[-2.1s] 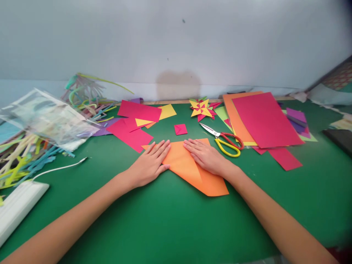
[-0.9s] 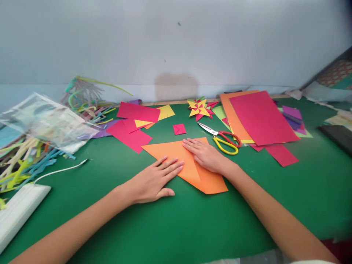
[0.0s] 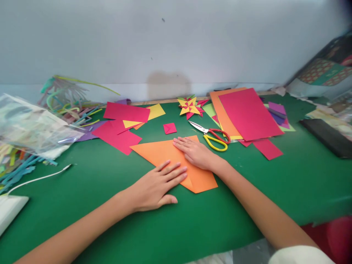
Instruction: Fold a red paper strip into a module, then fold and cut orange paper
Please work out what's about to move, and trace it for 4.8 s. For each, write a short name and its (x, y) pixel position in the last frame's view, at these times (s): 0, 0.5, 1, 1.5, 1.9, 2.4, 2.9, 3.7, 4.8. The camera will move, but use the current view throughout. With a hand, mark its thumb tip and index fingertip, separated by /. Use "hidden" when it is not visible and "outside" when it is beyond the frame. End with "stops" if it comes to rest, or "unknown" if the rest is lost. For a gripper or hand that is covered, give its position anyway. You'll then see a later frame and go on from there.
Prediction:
left hand: (178, 206)/(189, 176) (179, 198)/(188, 171) (192, 229)/(201, 189) (177, 178)/(185, 156) (151, 179)/(158, 158) (141, 169)/(145, 154) (136, 165)/(138, 154) (136, 165)/(138, 152) (164, 162)/(165, 141)

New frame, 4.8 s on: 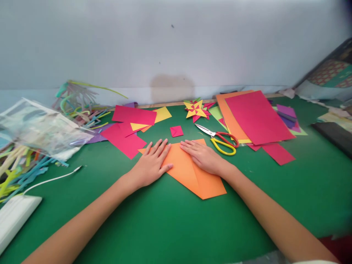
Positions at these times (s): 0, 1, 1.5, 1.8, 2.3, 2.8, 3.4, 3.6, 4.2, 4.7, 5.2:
left hand: (172, 166)/(172, 145) (145, 170)/(148, 150) (180, 176)/(184, 151) (180, 191)/(186, 163) (188, 200)/(196, 171) (192, 214)/(204, 182) (190, 227)/(207, 202) (188, 228)/(207, 205) (161, 173)/(164, 151) (145, 173)/(149, 155) (144, 173)/(147, 154)

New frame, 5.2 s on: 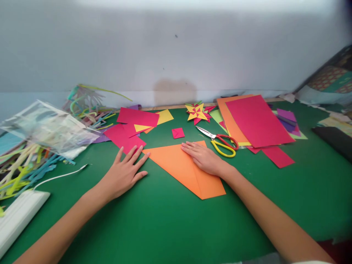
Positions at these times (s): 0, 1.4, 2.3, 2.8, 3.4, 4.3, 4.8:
left hand: (146, 172)/(149, 153) (194, 237)/(214, 211) (155, 176)/(161, 157) (155, 185)/(161, 158) (194, 249)/(208, 202) (155, 167)/(158, 148) (173, 176)/(178, 154)

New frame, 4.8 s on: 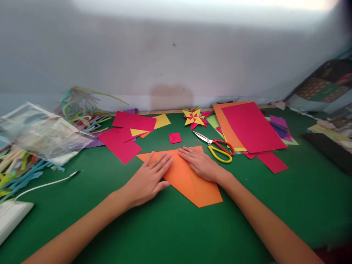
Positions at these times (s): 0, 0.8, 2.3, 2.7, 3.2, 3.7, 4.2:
left hand: (170, 183)/(175, 160) (186, 219)/(193, 187) (195, 231)/(204, 193) (194, 239)/(212, 209) (164, 169)/(168, 151) (145, 185)/(151, 163) (160, 168)/(161, 152)

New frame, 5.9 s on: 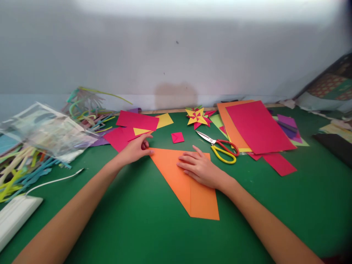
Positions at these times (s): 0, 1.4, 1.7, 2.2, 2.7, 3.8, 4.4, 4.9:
folded orange paper sheet: (185, 177) (181, 154) (181, 152) (180, 154) (180, 154) (186, 148) stops
left hand: (155, 149)/(153, 139) (171, 165)/(177, 165) (177, 167)/(183, 167) (182, 170)/(186, 172) (180, 171)/(183, 173) (150, 150)/(153, 151) unknown
right hand: (186, 170)/(176, 166) (194, 173)/(190, 167) (196, 166)/(190, 167) (193, 170)/(189, 173) (195, 169)/(190, 172) (226, 140)/(226, 140) (226, 140)/(226, 141) (214, 148)/(213, 150)

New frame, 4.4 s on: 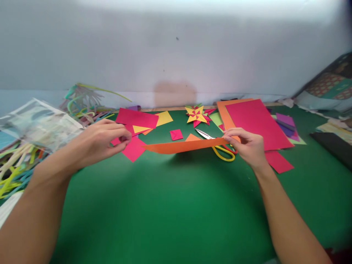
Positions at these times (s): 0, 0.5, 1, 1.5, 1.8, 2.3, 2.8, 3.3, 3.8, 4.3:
folded orange paper sheet: (188, 145) (188, 146) (184, 148) (183, 151) (183, 151) (182, 149) (181, 146) stops
right hand: (225, 138)/(225, 138) (214, 145)/(213, 147) (207, 153)/(198, 152) (192, 165)/(186, 167) (191, 165)/(186, 168) (196, 160)/(192, 163) (207, 154)/(203, 156) (211, 152)/(208, 154) (213, 151)/(211, 153) (220, 147)/(218, 150)

